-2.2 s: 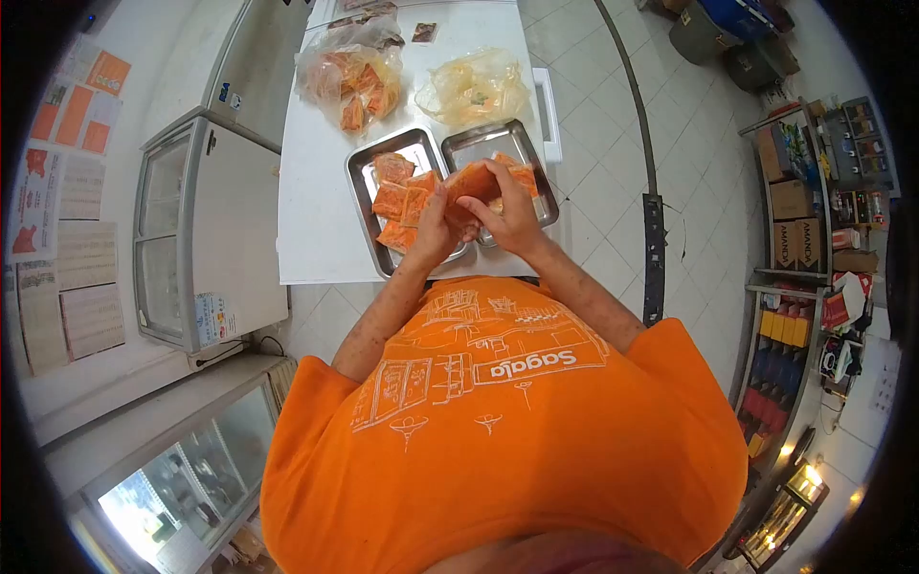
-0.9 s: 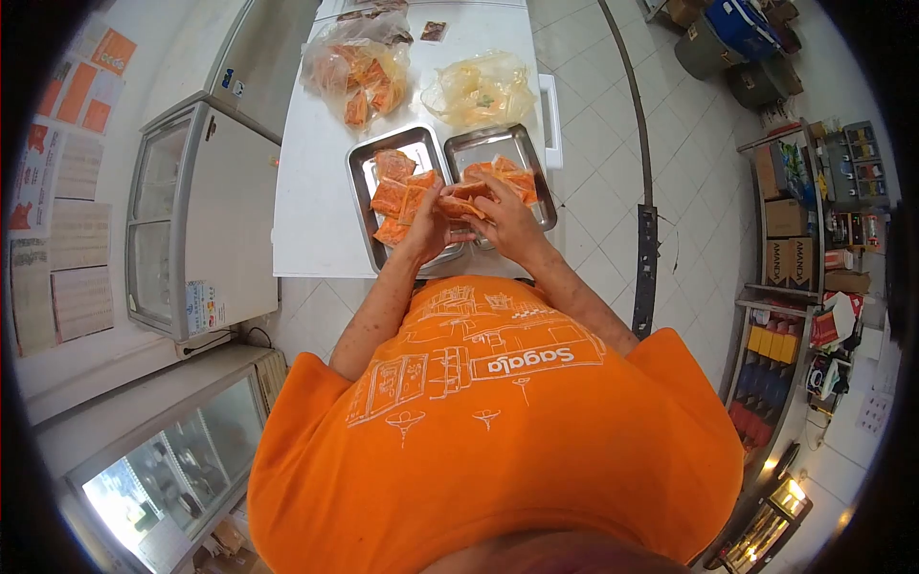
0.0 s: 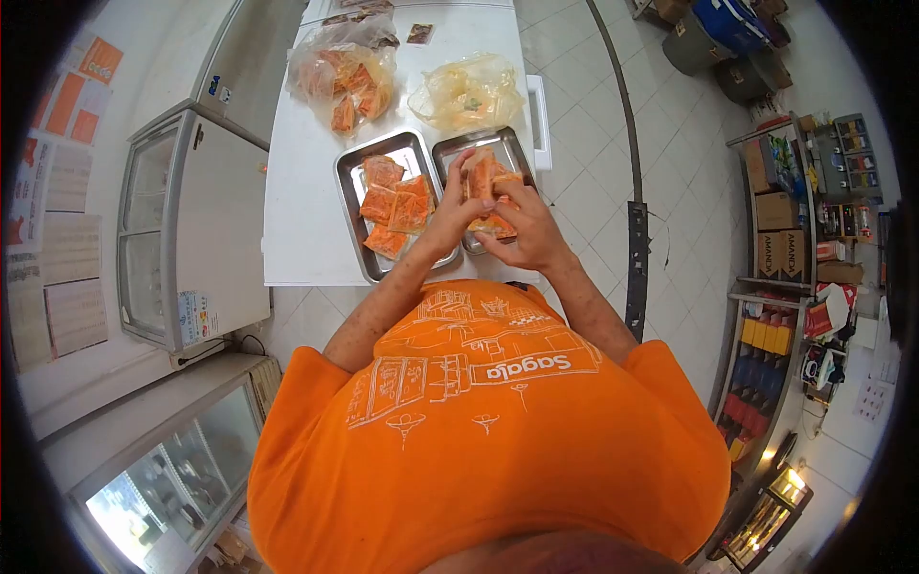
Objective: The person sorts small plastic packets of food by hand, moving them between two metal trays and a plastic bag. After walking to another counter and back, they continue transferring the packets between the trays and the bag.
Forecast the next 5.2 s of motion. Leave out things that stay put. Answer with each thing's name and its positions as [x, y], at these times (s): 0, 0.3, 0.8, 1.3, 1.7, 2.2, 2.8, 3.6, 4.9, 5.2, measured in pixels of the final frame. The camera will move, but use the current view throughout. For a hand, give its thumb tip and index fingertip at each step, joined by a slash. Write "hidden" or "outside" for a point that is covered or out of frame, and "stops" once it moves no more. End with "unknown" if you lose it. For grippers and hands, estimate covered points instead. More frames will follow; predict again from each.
small bunch of orange food packets: [484, 181] [480, 194] [469, 207] [448, 189] [480, 192] hidden hidden hidden hidden hidden
small bunch of orange food packets: [345, 113] [345, 113] [345, 113] [345, 113] [345, 113] [339, 105] [303, 111] [392, 170] [499, 177] [487, 181]
left hand: [488, 197]/[475, 151] [481, 231]/[482, 170] [437, 181]/[461, 202] [409, 178]/[434, 183] [446, 179]/[422, 171] [314, 215]/[303, 208] [297, 148]/[313, 142] [389, 161]/[402, 168] [484, 186]/[483, 176] [472, 188]/[470, 178]
right hand: [487, 221]/[491, 204] [480, 212]/[489, 175] [487, 175]/[487, 183] [530, 156]/[536, 156] [559, 161]/[558, 160] [341, 106]/[341, 93] [325, 114]/[325, 105] [394, 193]/[401, 154] [498, 193]/[506, 172] [482, 195]/[493, 171]

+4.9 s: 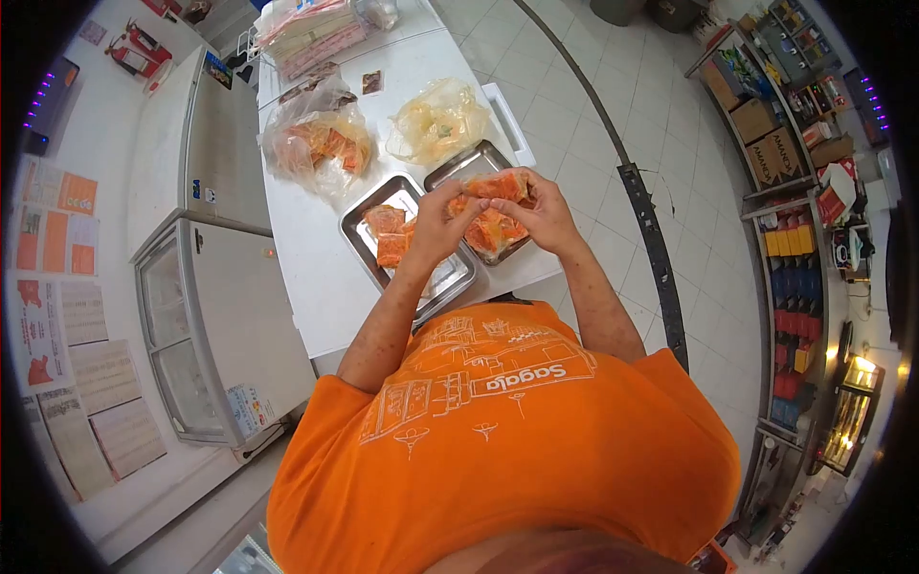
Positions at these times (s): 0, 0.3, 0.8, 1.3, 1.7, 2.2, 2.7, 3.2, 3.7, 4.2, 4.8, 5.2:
small bunch of orange food packets: [492, 188] [483, 195] [475, 205] [493, 195] [468, 197] hidden hidden hidden hidden hidden hidden hidden
bunch of orange food packets: [337, 145] [337, 145] [337, 145] [337, 145] [337, 145] [336, 142] [314, 198] [404, 221] [437, 216] [484, 193] [471, 196] [490, 209]
left hand: [482, 200]/[478, 192] [473, 206]/[467, 198] [452, 205]/[470, 206] [454, 201]/[453, 201] [403, 227]/[385, 213] [310, 326]/[299, 322] [306, 246]/[305, 230] [394, 220]/[395, 212] [403, 211]/[416, 206] [465, 177]/[477, 195] [432, 174]/[462, 177] [438, 178]/[461, 180]
right hand: [497, 202]/[497, 181] [483, 209]/[485, 184] [483, 216]/[477, 202] [532, 176]/[523, 176] [485, 173]/[499, 150] [345, 163]/[341, 136] [313, 184]/[313, 179] [399, 248]/[414, 206] [453, 219]/[457, 195] [486, 221]/[501, 180] [476, 213]/[485, 178] [508, 216]/[513, 190]

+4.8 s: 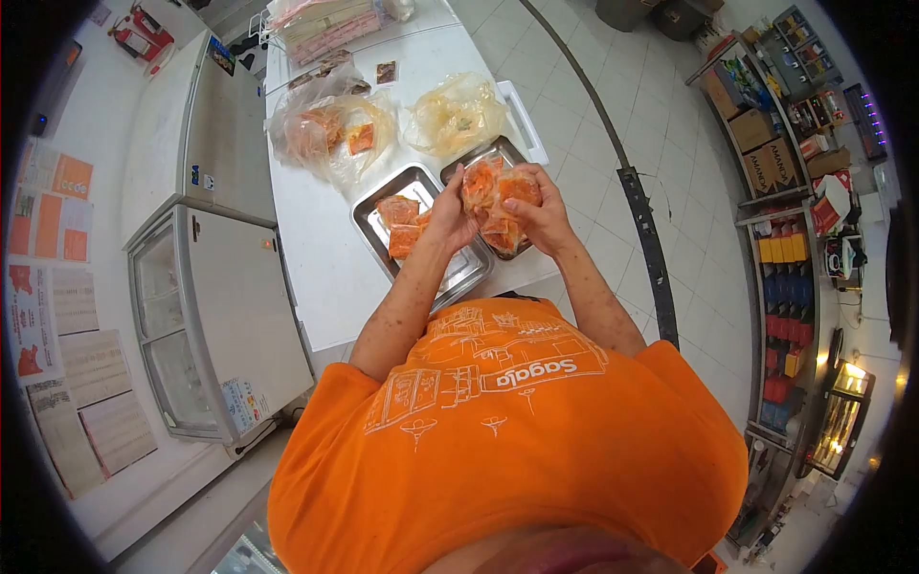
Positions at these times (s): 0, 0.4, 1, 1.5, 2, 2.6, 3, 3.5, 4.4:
bunch of orange food packets: [498, 188] [512, 203] [531, 190] [498, 187] [495, 170] hidden hidden hidden hidden
single orange food packet: [360, 138] [360, 138] [360, 138] [360, 138] [358, 135] [452, 146] [479, 157] stops
large stack of orange food packets: [313, 135] [313, 135] [313, 135] [313, 135] [313, 135] [313, 135] [311, 135] [307, 237] [366, 209]
large clear plastic bag: [339, 139] [339, 139] [339, 139] [339, 139] [339, 139] [339, 139] [336, 127] [294, 205] [316, 216]
left hand: [460, 165]/[489, 169] [461, 169]/[483, 173] [520, 190]/[521, 177] [455, 188]/[462, 187] [331, 283]/[342, 279] [320, 180]/[315, 176] [288, 152]/[269, 126] [309, 269]/[266, 252] [333, 246]/[312, 206]
right hand: [508, 205]/[516, 170] [534, 210]/[539, 185] [540, 208]/[547, 164] [526, 168]/[512, 166] [348, 153]/[343, 148] [424, 153]/[421, 135] [436, 187]/[441, 164] [309, 240]/[291, 206] [370, 175]/[337, 208]

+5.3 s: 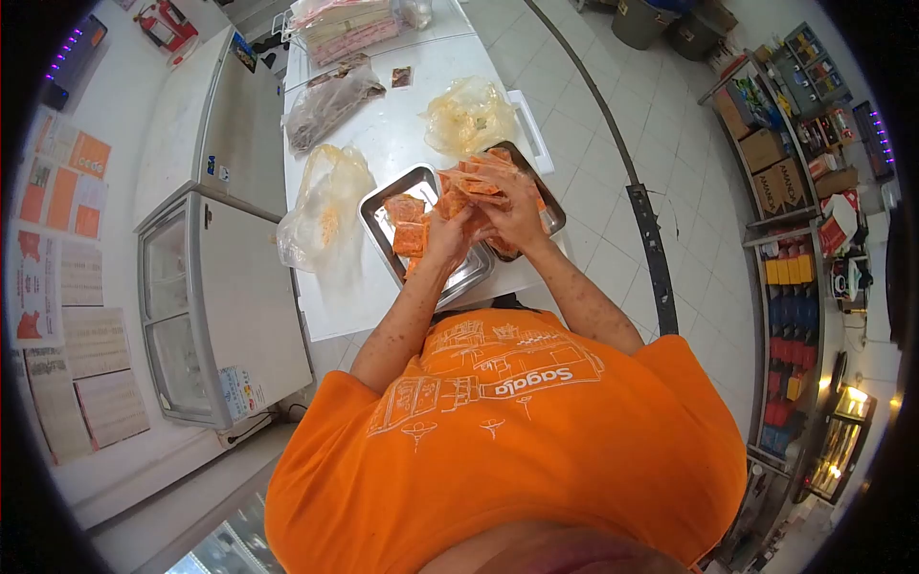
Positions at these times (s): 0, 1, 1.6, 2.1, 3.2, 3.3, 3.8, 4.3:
large stack of orange food packets: [474, 188] [478, 199] [441, 215] [468, 198] [477, 165] [473, 163] [439, 180] [452, 171]
left hand: [473, 203]/[470, 185] [437, 223]/[451, 204] [433, 229]/[444, 209] [471, 216]/[463, 196] [475, 186]/[470, 172] [463, 181]/[462, 167] [431, 188]/[422, 176] [457, 183]/[443, 167]
right hand: [482, 200]/[479, 173] [536, 182]/[529, 165] [534, 160]/[535, 146] [496, 195]/[488, 166] [495, 181]/[504, 164] [490, 181]/[494, 166] [537, 158]/[526, 159] [489, 199]/[506, 199]

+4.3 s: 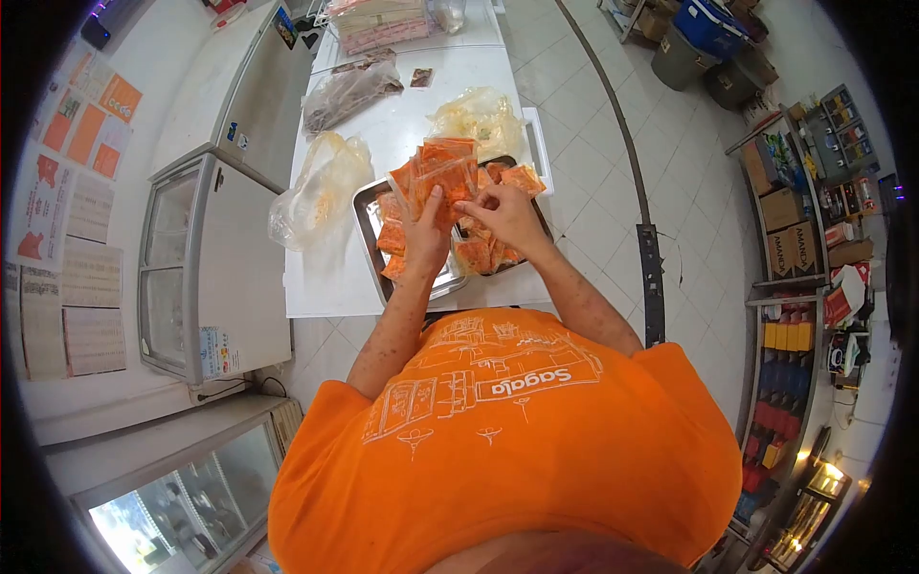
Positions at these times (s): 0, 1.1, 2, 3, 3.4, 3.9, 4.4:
large stack of orange food packets: [437, 175] [487, 194] [532, 190] [519, 195] [495, 193] [509, 202] [501, 196]
left hand: [430, 187]/[423, 170] [471, 227]/[486, 201] [503, 220]/[494, 189] [498, 196]/[499, 179] [475, 174]/[493, 170] [467, 186]/[468, 176] [483, 181]/[500, 180]
right hand: [463, 208]/[483, 212] [508, 183]/[500, 181] [556, 190]/[554, 189] [539, 207]/[540, 185] [507, 214]/[512, 190] [522, 218]/[529, 195] [512, 220]/[518, 196]

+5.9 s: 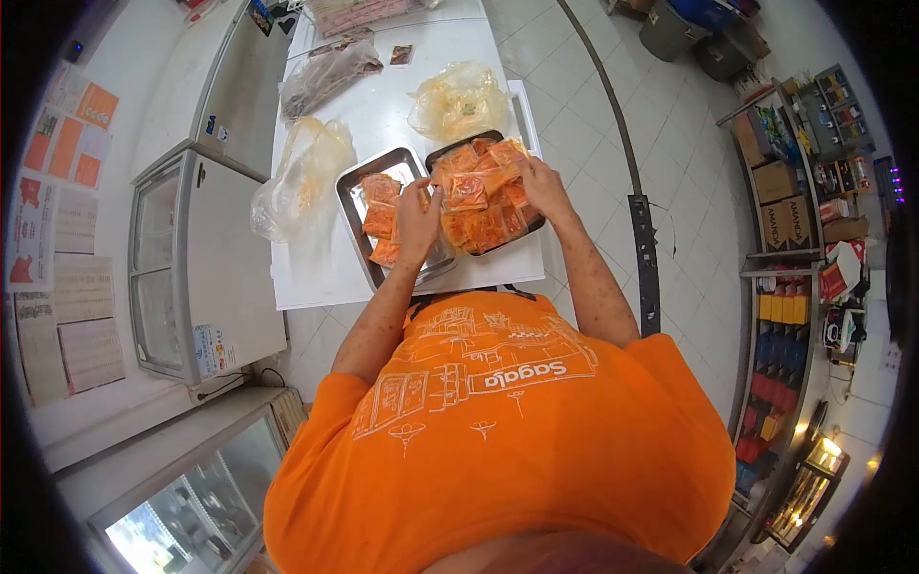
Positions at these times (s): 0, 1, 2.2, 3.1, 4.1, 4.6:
large clear plastic bag: [303, 177] [264, 177] [255, 184] [273, 190] [288, 191] [288, 191]
crumpled yellowish plastic bag: [459, 102] [438, 103] [292, 182] [390, 62] [446, 99] [446, 99]
left hand: [439, 190]/[428, 181] [270, 211]/[235, 214] [242, 213]/[246, 212] [247, 220]/[249, 220] [245, 233]/[214, 240] [242, 225]/[217, 214]
right hand: [519, 161]/[525, 169] [435, 130]/[459, 76] [285, 181]/[295, 166] [434, 75]/[434, 66] [496, 128]/[503, 97] [449, 210]/[460, 153]

